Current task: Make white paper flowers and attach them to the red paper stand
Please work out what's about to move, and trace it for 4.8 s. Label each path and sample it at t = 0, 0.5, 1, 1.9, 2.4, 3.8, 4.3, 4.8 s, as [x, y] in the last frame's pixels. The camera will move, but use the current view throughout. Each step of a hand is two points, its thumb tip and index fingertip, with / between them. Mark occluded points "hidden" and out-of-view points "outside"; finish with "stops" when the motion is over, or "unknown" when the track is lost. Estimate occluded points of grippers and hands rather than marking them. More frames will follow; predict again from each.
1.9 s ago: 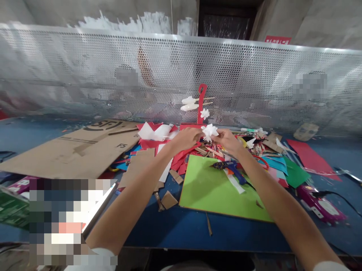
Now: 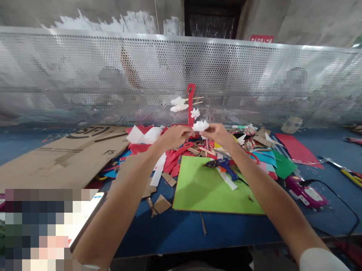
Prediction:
white paper flower: [200, 126] [199, 130] [198, 129] [199, 133] [196, 133] [205, 126] [203, 126] [201, 131]
left hand: [189, 134]/[194, 137] [187, 133]/[191, 136] [186, 134]/[195, 132] [190, 139]/[192, 143] [194, 126]/[196, 127] [190, 135]/[195, 138] stops

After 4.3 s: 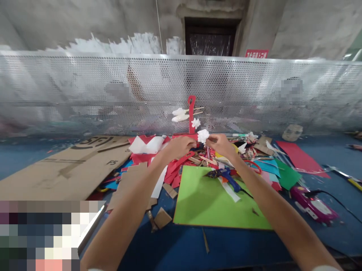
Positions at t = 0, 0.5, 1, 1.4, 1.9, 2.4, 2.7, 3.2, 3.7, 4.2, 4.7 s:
white paper flower: [203, 136] [201, 141] [202, 138] [202, 138] [203, 149] [182, 128] [164, 130] [176, 124] [184, 120] [187, 122] [186, 122]
left hand: [194, 145]/[196, 149] [191, 145]/[195, 149] [192, 143]/[194, 146] [197, 147]/[198, 153] [200, 153]/[209, 144] [186, 134]/[183, 129] [164, 134]/[162, 128] [175, 128]/[175, 122] [181, 125]/[183, 119] [182, 125]/[185, 121] [184, 126]/[184, 121]
right hand: [205, 140]/[206, 145] [204, 147]/[204, 148] [201, 146]/[200, 143] [202, 143]/[203, 143] [205, 157]/[207, 145] [220, 128]/[223, 128] [203, 155]/[203, 154] [204, 129]/[204, 127] [190, 118]/[190, 118] [193, 119]/[193, 118] [192, 119]/[193, 119]

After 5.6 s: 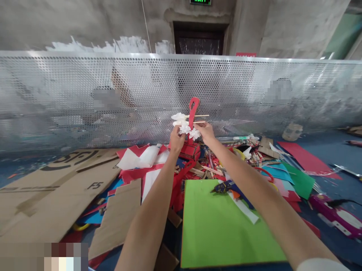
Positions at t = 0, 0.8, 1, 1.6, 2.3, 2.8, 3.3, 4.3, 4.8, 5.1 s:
white paper flower: [185, 128] [187, 128] [189, 128] [191, 128] [192, 129] [192, 131] [193, 132] [191, 131] stops
left hand: [185, 134]/[185, 128] [194, 133]/[189, 127] [194, 134]/[190, 127] [194, 133]/[192, 128] [193, 135]/[193, 126] [192, 137]/[194, 126] [192, 136]/[194, 128] [184, 128]/[173, 126] [184, 130]/[177, 128] [186, 128]/[182, 124]
right hand: [193, 124]/[196, 123] [196, 125]/[203, 123] [196, 125]/[203, 122] [197, 125]/[202, 123] [198, 124]/[197, 124] [196, 125]/[198, 124] [194, 127]/[196, 123] [193, 128]/[195, 124] [192, 128]/[194, 124] [191, 130]/[191, 125]

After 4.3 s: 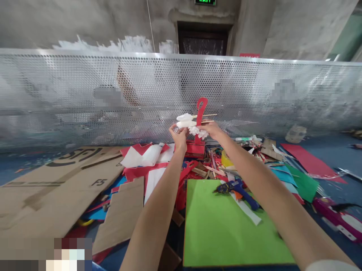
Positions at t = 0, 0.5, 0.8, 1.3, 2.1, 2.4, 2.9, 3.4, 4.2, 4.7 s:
left hand: [187, 128]/[177, 126] [187, 129]/[180, 128] [189, 128]/[185, 124] stops

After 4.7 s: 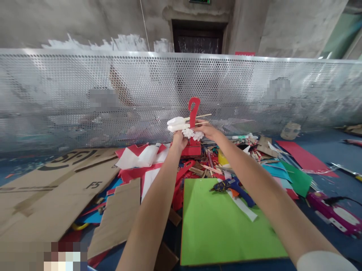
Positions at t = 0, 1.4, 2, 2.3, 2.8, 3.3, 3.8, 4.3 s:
right hand: [191, 130]/[191, 125] [195, 125]/[201, 124] [198, 128]/[196, 127] [194, 124]/[194, 125] [192, 124]/[196, 125] [192, 127]/[197, 124] [190, 127]/[195, 123] [189, 128]/[189, 126]

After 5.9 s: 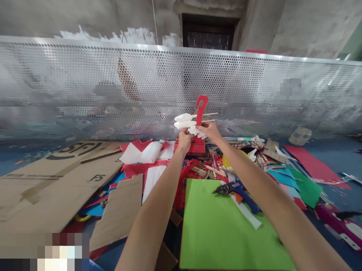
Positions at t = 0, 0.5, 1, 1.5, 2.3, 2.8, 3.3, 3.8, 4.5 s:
white paper flower: [193, 129] [192, 129] [192, 129] [192, 129] [193, 126] [193, 125] [194, 125] [193, 123] [193, 122]
left hand: [197, 133]/[194, 127] [197, 134]/[193, 126] [196, 134]/[193, 126] [197, 134]/[194, 127] [200, 132]/[196, 125] [197, 129]/[196, 125] [197, 130]/[196, 125] [198, 132]/[196, 127] [196, 137]/[190, 137]
right hand: [196, 127]/[195, 125] [195, 126]/[194, 127] [195, 125]/[195, 128] [194, 125]/[195, 128] [198, 123]/[198, 122] [198, 123]/[197, 125] [199, 125]/[197, 124] [198, 124]/[196, 122] [207, 126]/[206, 123]

